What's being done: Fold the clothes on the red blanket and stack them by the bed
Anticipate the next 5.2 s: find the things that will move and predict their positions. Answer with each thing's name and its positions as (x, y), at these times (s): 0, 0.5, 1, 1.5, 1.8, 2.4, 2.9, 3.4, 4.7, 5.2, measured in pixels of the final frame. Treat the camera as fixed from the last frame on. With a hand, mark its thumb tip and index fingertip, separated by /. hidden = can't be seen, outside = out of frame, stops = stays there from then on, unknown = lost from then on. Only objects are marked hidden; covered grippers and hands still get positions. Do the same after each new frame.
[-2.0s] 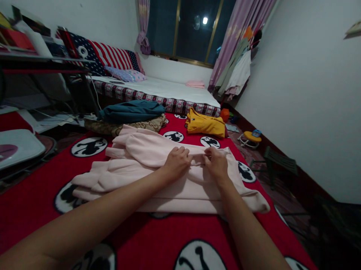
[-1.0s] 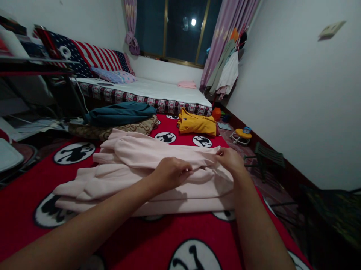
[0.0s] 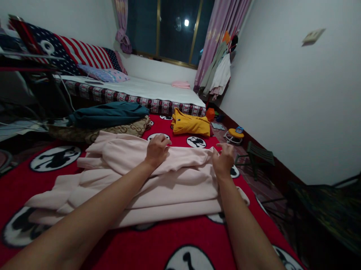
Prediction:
pale pink sweatshirt: (155, 182) (158, 183) (170, 176) (167, 179) (167, 180) (167, 179) (167, 178) (168, 178) (159, 177) (178, 160)
left hand: (169, 147)/(171, 145) (185, 174)/(180, 156) (117, 152)/(121, 147) (103, 153)/(106, 149) (93, 176)/(97, 169) (95, 169)/(97, 168) (97, 158)/(98, 150) (100, 144)/(103, 142) (65, 142)/(73, 159) (115, 138)/(118, 142)
right hand: (216, 149)/(216, 144) (189, 159)/(188, 150) (179, 162)/(178, 160) (156, 180)/(151, 176) (154, 176)/(153, 174) (155, 152)/(155, 156) (146, 157)/(149, 152) (147, 157)/(144, 155) (61, 191)/(74, 177) (191, 136)/(188, 133)

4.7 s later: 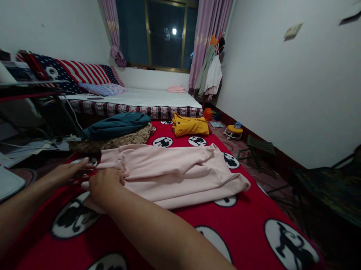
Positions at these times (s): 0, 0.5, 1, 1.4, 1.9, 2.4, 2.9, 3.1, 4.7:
pale pink sweatshirt: (168, 175) (182, 156) (213, 173) (205, 172) (179, 178) (183, 178) (183, 182) (185, 180) (193, 175)
left hand: (88, 153)/(94, 168) (129, 145)/(130, 148) (208, 174)/(206, 156) (189, 164)/(184, 150) (164, 179)/(166, 168) (178, 173)/(173, 156) (179, 178)/(171, 159) (173, 172)/(168, 158) (154, 153)/(164, 151)
right hand: (89, 194)/(96, 183) (192, 135)/(189, 133) (238, 168)/(237, 164) (222, 171)/(229, 162) (199, 178)/(192, 166) (205, 149)/(201, 134) (181, 150)/(180, 143) (173, 155)/(174, 147) (160, 163)/(172, 150)

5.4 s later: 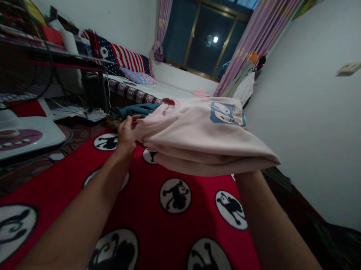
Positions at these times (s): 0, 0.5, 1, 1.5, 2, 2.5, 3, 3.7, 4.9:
pale pink sweatshirt: (200, 135) (199, 175) (198, 172) (200, 172) (200, 172) (198, 173) stops
left hand: (131, 117)/(140, 118) (156, 119)/(160, 120) (166, 164)/(160, 165) (179, 159)/(184, 156) (193, 152)/(191, 153) (165, 158)/(166, 157) (173, 154)/(173, 151) (191, 169)/(192, 160) (188, 164)/(184, 154)

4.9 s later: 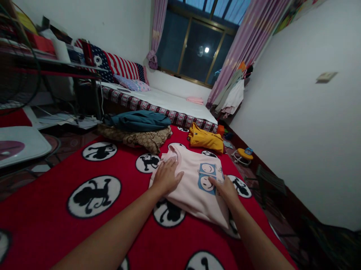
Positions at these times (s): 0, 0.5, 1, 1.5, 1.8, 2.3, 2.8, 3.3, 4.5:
pale pink sweatshirt: (193, 181) (193, 172) (208, 104) (211, 130) (211, 131) (210, 132) (209, 134) (212, 132) (225, 137)
left hand: (182, 172)/(179, 162) (159, 158)/(162, 154) (161, 163)/(164, 160) stops
right hand: (210, 177)/(216, 176) (215, 161)/(214, 154) (222, 97)/(223, 90) (198, 138)/(202, 130) (202, 135)/(201, 129) (209, 142)/(205, 137) (225, 140)/(227, 135) (192, 136)/(199, 130) (180, 163)/(178, 163)

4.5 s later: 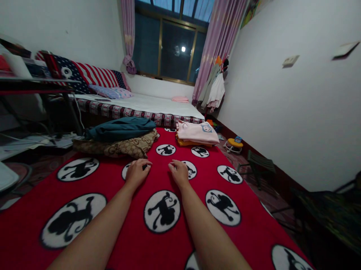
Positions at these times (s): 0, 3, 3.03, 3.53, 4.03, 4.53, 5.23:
dark teal garment: (121, 128) (207, 153) (206, 155) (194, 179) (175, 184) (170, 193) (164, 193)
brown patterned garment: (118, 146) (118, 146) (118, 146) (118, 146) (118, 146) (118, 146) (126, 135)
left hand: (148, 166)/(152, 165) (155, 161)/(146, 148) (160, 163)/(151, 149) (181, 196)/(183, 192) (150, 159)/(152, 147) (157, 174)/(162, 169) (134, 155)/(141, 145)
right hand: (169, 164)/(167, 164) (228, 144)/(226, 140) (228, 144)/(226, 140) (199, 139)/(201, 135) (121, 225)/(112, 218) (156, 169)/(154, 156) (160, 176)/(164, 160)

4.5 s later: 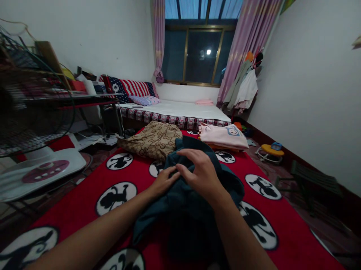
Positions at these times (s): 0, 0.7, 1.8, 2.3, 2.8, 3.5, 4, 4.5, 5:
dark teal garment: (191, 195) (186, 191) (191, 195) (191, 194) (214, 196) (206, 207) (205, 230) (206, 237) (190, 196)
left hand: (179, 173)/(184, 170) (160, 154)/(166, 146) (164, 174)/(165, 163) (162, 170)/(161, 160) (174, 170)/(176, 167) (161, 180)/(166, 174) (198, 175)/(194, 163) (189, 187)/(188, 178) (161, 166)/(161, 160)
right hand: (179, 167)/(177, 156) (182, 177)/(187, 162) (183, 165)/(187, 156) (171, 188)/(167, 182) (241, 171)/(247, 165) (246, 194)/(252, 192) (229, 174)/(242, 160) (235, 166)/(234, 157) (220, 180)/(228, 165)

